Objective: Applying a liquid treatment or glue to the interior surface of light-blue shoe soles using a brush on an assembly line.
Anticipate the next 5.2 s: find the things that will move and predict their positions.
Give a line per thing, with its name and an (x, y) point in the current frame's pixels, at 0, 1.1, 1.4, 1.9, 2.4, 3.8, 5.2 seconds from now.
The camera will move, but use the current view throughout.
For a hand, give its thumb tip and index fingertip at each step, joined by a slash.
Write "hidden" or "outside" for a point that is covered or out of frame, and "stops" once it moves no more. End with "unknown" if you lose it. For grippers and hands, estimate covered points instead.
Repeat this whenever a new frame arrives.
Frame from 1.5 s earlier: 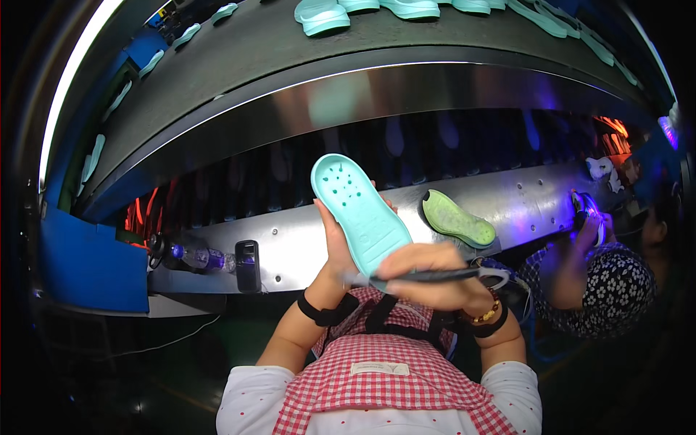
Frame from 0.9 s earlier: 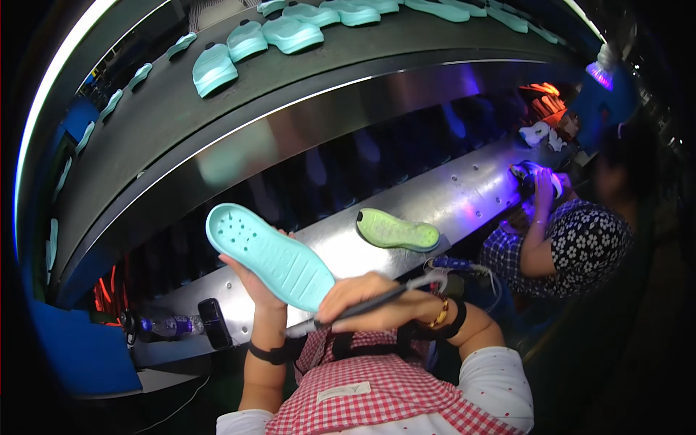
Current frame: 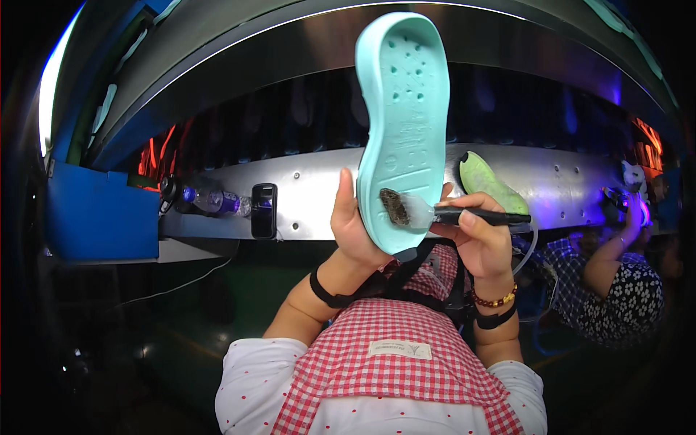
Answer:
black-handled glue brush: (457, 214) (466, 280) (480, 260) (469, 207) (483, 213) (489, 190) (494, 187)
light-blue shoe sole: (403, 136) (431, 207) (425, 212) (437, 186) (415, 183) (102, 105) (102, 105)
light-blue shoe sole: outside outside outside outside outside outside (377, 192)
left hand: (344, 157)/(405, 132) (405, 179)/(433, 181) (405, 188)/(424, 189) (406, 174)/(433, 182) (387, 175)/(412, 179) outside (345, 170)/(391, 177)
right hand: (463, 220)/(453, 205) (447, 286)/(436, 278) (470, 264)/(451, 257) (463, 214)/(456, 202) (482, 218)/(477, 204) (487, 194)/(485, 175) (496, 191)/(493, 177)

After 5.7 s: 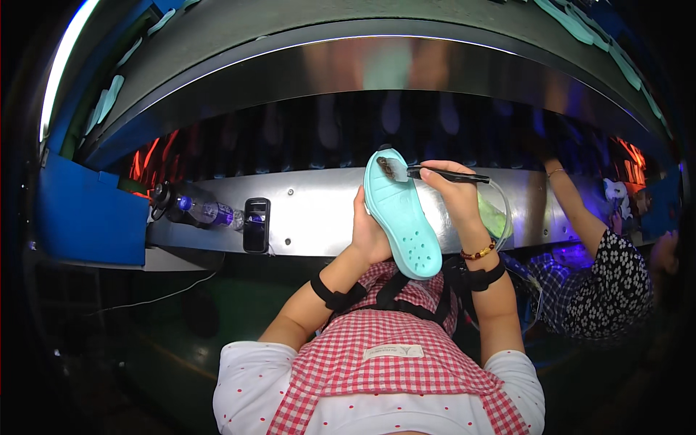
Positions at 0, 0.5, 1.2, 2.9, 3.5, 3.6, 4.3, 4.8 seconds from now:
black-handled glue brush: (435, 174) (440, 241) (435, 200) (458, 196) (458, 195) (448, 222) (453, 208) (443, 249)
light-blue shoe sole: (401, 215) (379, 203) (388, 210) (400, 193) (356, 165) (347, 163) (352, 152) (426, 174)
left hand: (364, 185)/(409, 179) (339, 174)/(395, 170) (371, 169)/(411, 171) (357, 151)/(409, 147) (305, 145)/(372, 119) (298, 147)/(367, 118) (297, 143)/(368, 117) (381, 171)/(411, 172)
right hand: (424, 173)/(423, 165) (430, 252)/(422, 238) (423, 204)/(421, 187) (446, 206)/(438, 188) (444, 218)/(439, 200) (440, 232)/(433, 215) (450, 221)/(446, 205) (438, 256)/(432, 241)

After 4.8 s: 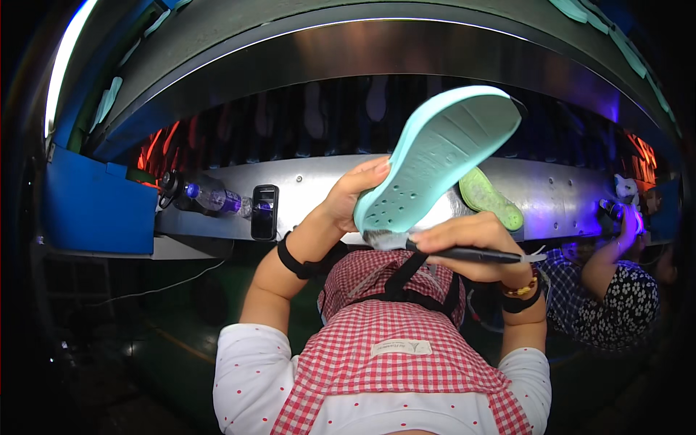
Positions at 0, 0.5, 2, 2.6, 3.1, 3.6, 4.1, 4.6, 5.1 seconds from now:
black-handled glue brush: (446, 249) (469, 255) (428, 215) (443, 221) (466, 215) (452, 206) (451, 218) (443, 225) (451, 262)
light-blue shoe sole: (435, 161) (425, 214) (362, 184) (358, 163) (357, 159) (363, 148) (411, 125) (400, 119) (412, 118)
left hand: (382, 163)/(416, 162) (391, 187)/(414, 201) (312, 160)/(377, 136) (305, 145)/(371, 117) (299, 141)/(375, 118) (318, 123)/(377, 107) (354, 139)/(409, 127) (349, 133)/(405, 121) (356, 117)/(412, 117)
right hand: (441, 255)/(434, 240) (462, 265)/(455, 256) (414, 236)/(408, 217) (430, 234)/(422, 215) (444, 241)/(435, 221) (449, 213)/(442, 198) (445, 222)/(442, 204) (441, 229)/(434, 208) (439, 264)/(434, 248)

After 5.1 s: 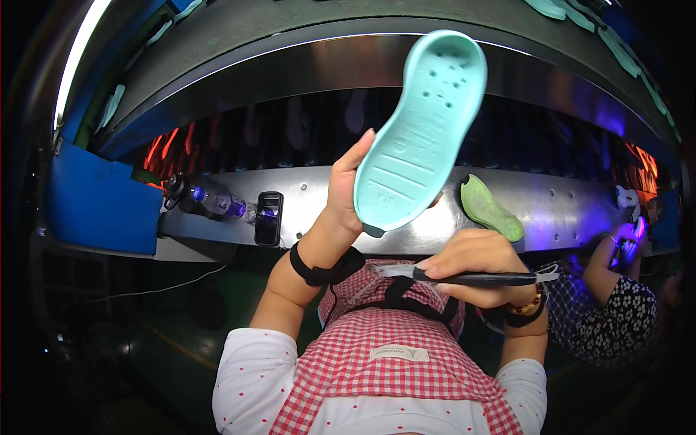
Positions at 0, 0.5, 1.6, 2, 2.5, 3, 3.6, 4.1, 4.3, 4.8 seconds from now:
black-handled glue brush: (457, 277) (468, 265) (514, 201) (485, 193) (484, 206) (502, 207) (501, 218) (505, 220) (503, 220) (476, 209)
light-blue shoe sole: (422, 133) (432, 209) (314, 140) (124, 82) stops
light-blue shoe sole: outside outside outside outside outside outside outside (568, 10) (554, 4) (554, 4)
light-blue shoe sole: outside outside outside outside outside outside outside (594, 37) (587, 34) (587, 34)
left hand: (369, 131)/(424, 133) (414, 182)/(431, 196) (235, 166)/(282, 139) (126, 57)/(151, 48) outside outside outside (557, 8)/(546, 5) outside outside
right hand: (445, 279)/(441, 264) (473, 266)/(454, 262) (535, 219)/(522, 191) (485, 196)/(485, 182) (482, 210)/(480, 197) (501, 209)/(498, 198) (500, 220)/(496, 209) (504, 222)/(501, 212) (500, 221)/(498, 211) (477, 211)/(474, 202)

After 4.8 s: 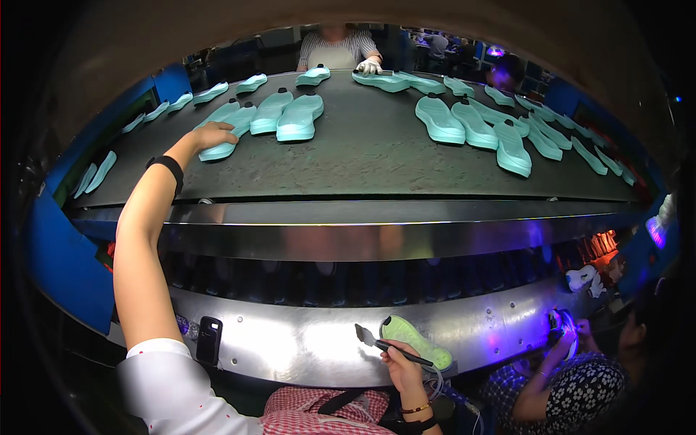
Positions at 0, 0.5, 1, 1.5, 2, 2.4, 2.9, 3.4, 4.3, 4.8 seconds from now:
black-handled glue brush: (391, 348) (395, 357) (404, 356) (400, 359) (405, 353) (394, 357) (358, 334) (323, 348) (348, 364) (348, 389)
light-blue shoe sole: (217, 115) (217, 115) (217, 115) (282, 123) (213, 219) (279, 326) (321, 352) (313, 332) (299, 332) (256, 321)
light-blue shoe sole: (226, 133) (285, 129) (311, 134) stops
left hand: (238, 143)/(232, 128) (297, 141)/(296, 129) (240, 178)/(252, 156) (251, 152)/(256, 123) (176, 254)/(176, 230) (261, 329)/(292, 320) (295, 327)/(339, 330) (284, 319)/(317, 310) (257, 318)/(296, 302) (212, 321)/(263, 293)
right hand: (392, 350)/(390, 342) (394, 358)/(390, 349) (403, 357)/(404, 346) (393, 360)/(394, 350) (400, 355)/(402, 346) (393, 359)/(393, 348) (356, 335)/(355, 326) (319, 353)/(318, 343) (338, 367)/(335, 357) (341, 390)/(336, 377)

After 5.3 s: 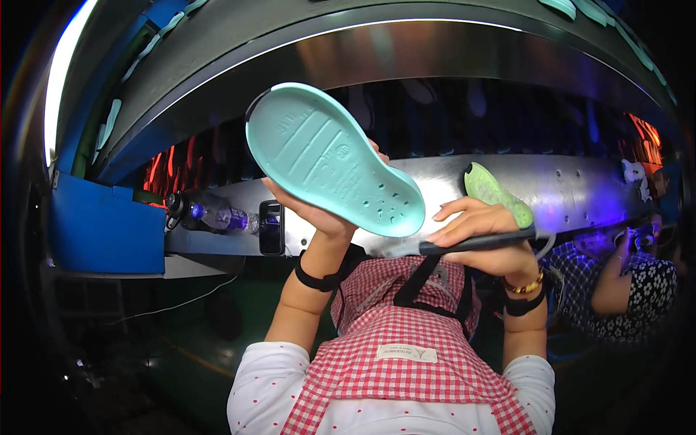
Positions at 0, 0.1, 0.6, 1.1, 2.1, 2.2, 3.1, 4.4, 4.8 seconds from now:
black-handled glue brush: (459, 244) (454, 220) (442, 242) (465, 244) (452, 209) (435, 210) (444, 229) (447, 227) (441, 270)
light-blue shoe sole: (329, 163) (335, 156) (431, 157) (422, 213) (385, 191) (386, 192) (351, 170) (367, 129) (382, 124)
left hand: (259, 184)/(337, 123) (261, 177)/(340, 116) (366, 172)/(407, 167) (387, 192)/(414, 200) (335, 159)/(402, 154) (333, 166)/(390, 153) (284, 165)/(346, 126) (318, 161)/(370, 133) (324, 141)/(378, 125)
right hand: (450, 247)/(443, 231) (453, 231)/(447, 214) (437, 257)/(430, 241) (462, 262)/(453, 250) (440, 217)/(438, 201) (425, 219)/(422, 202) (420, 255)/(412, 236) (426, 241)/(416, 223) (431, 275)/(421, 260)

